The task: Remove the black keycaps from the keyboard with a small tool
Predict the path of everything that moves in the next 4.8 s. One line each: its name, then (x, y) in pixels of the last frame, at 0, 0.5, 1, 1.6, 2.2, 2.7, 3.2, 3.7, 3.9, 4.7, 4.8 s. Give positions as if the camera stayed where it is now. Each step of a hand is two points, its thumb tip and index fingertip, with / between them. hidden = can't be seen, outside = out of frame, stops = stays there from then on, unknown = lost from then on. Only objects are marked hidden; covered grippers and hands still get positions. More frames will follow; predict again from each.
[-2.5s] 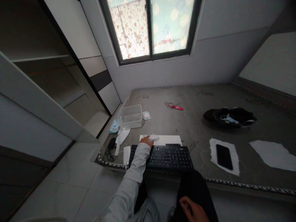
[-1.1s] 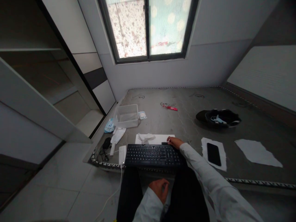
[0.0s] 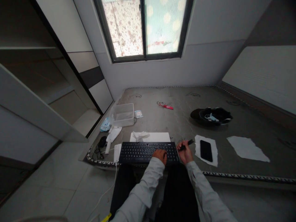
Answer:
slim black pry tool: (186, 145) (185, 144) (182, 142) (181, 142) (178, 143) (179, 147) (179, 149) (180, 146) (179, 147) (189, 147) (188, 147)
black keycap: hidden hidden hidden hidden hidden hidden hidden (171, 148) (170, 148) (183, 148) (183, 148)
left hand: (166, 156)/(167, 154) (170, 153)/(171, 149) (170, 152)/(171, 149) (170, 152)/(171, 150) (170, 152)/(171, 150) (170, 152)/(171, 149) (170, 152)/(171, 150) (170, 148)/(171, 147) (169, 149)/(171, 147) (167, 149)/(169, 149) (167, 150)/(169, 149)
right hand: (186, 141)/(184, 146) (183, 138)/(182, 145) (180, 136)/(179, 144) (179, 136)/(178, 143) (175, 137)/(175, 145) (177, 142)/(176, 149) (176, 144)/(177, 151) (174, 144)/(174, 146) (172, 147)/(171, 148) (185, 148)/(186, 150) (184, 148)/(186, 150)

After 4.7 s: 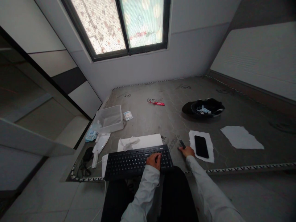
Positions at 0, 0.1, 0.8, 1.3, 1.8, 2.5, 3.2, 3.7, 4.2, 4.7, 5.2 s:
slim black pry tool: (183, 146) (183, 146) (185, 146) (176, 152) (174, 152) (173, 156) (185, 157) (178, 152) (174, 151) stops
left hand: (159, 156)/(161, 155) (159, 156)/(162, 155) (163, 159)/(164, 155) (165, 162)/(165, 157) (165, 162)/(165, 157) (164, 160)/(164, 157) (165, 160)/(165, 157) (162, 160)/(164, 157) stops
right hand: (179, 148)/(181, 150) (179, 147)/(181, 150) (180, 141)/(178, 148) (175, 147)/(172, 153) (172, 146)/(171, 155) (168, 151)/(169, 158) (180, 150)/(181, 159) (175, 147)/(175, 155) (170, 145)/(172, 153) (172, 146)/(172, 154) (169, 146)/(170, 154)

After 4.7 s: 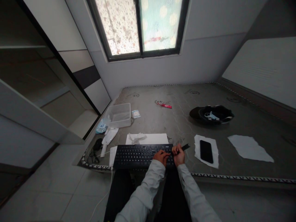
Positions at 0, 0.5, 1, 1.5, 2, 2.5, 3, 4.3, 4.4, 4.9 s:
right hand: (179, 144)/(178, 152) (176, 143)/(176, 151) (182, 146)/(180, 155) (181, 144)/(180, 152) (177, 144)/(177, 151) (172, 142)/(172, 151) (173, 145)/(174, 153) (180, 143)/(180, 152) stops

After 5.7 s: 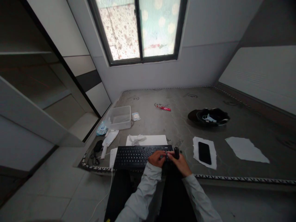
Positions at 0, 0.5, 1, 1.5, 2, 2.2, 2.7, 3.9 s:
slim black pry tool: (177, 154) (178, 155) (180, 158) (182, 159) (192, 153) (188, 152) (188, 153) (186, 154)
black keycap: (166, 155) (166, 155) (168, 159) (170, 161) (184, 154) (182, 155) (182, 155) hidden
left hand: (164, 156)/(166, 155) (166, 157)/(165, 152) (169, 161)/(168, 153) (168, 160)/(170, 160) (162, 159)/(163, 159) (162, 160)/(163, 160) (162, 160)/(163, 160) (169, 163)/(169, 158)
right hand: (168, 154)/(166, 153) (169, 155)/(167, 155) (171, 161)/(170, 158) (172, 161)/(172, 159) (184, 154)/(185, 156) (183, 155)/(184, 157) (182, 155)/(183, 158) (183, 148)/(181, 154)

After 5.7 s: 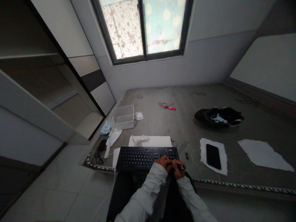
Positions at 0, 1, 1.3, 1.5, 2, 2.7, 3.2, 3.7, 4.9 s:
slim black pry tool: hidden (192, 159) (179, 164) (181, 163) (184, 159) (201, 156) (196, 158) (196, 158) (196, 161)
black keycap: hidden hidden (172, 164) (175, 163) (173, 158) (189, 155) (189, 161) (188, 161) hidden
left hand: (173, 166)/(173, 164) (174, 168)/(172, 160) (166, 158)/(168, 159) (166, 158)/(168, 160) (167, 160)/(169, 161) (167, 159)/(169, 161) (167, 159)/(169, 161) (167, 160)/(169, 162) (175, 170)/(175, 164)

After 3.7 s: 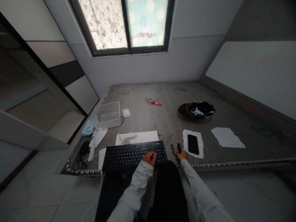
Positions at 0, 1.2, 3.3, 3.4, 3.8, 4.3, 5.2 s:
slim black pry tool: (179, 149) (180, 152) hidden (168, 155) (171, 150) (169, 148) (167, 147)
left hand: (155, 154)/(157, 155) (162, 163)/(162, 157) (159, 157)/(160, 156) (160, 158)/(160, 156) (159, 155)/(159, 152) (156, 153)/(156, 149) (156, 153)/(156, 148)

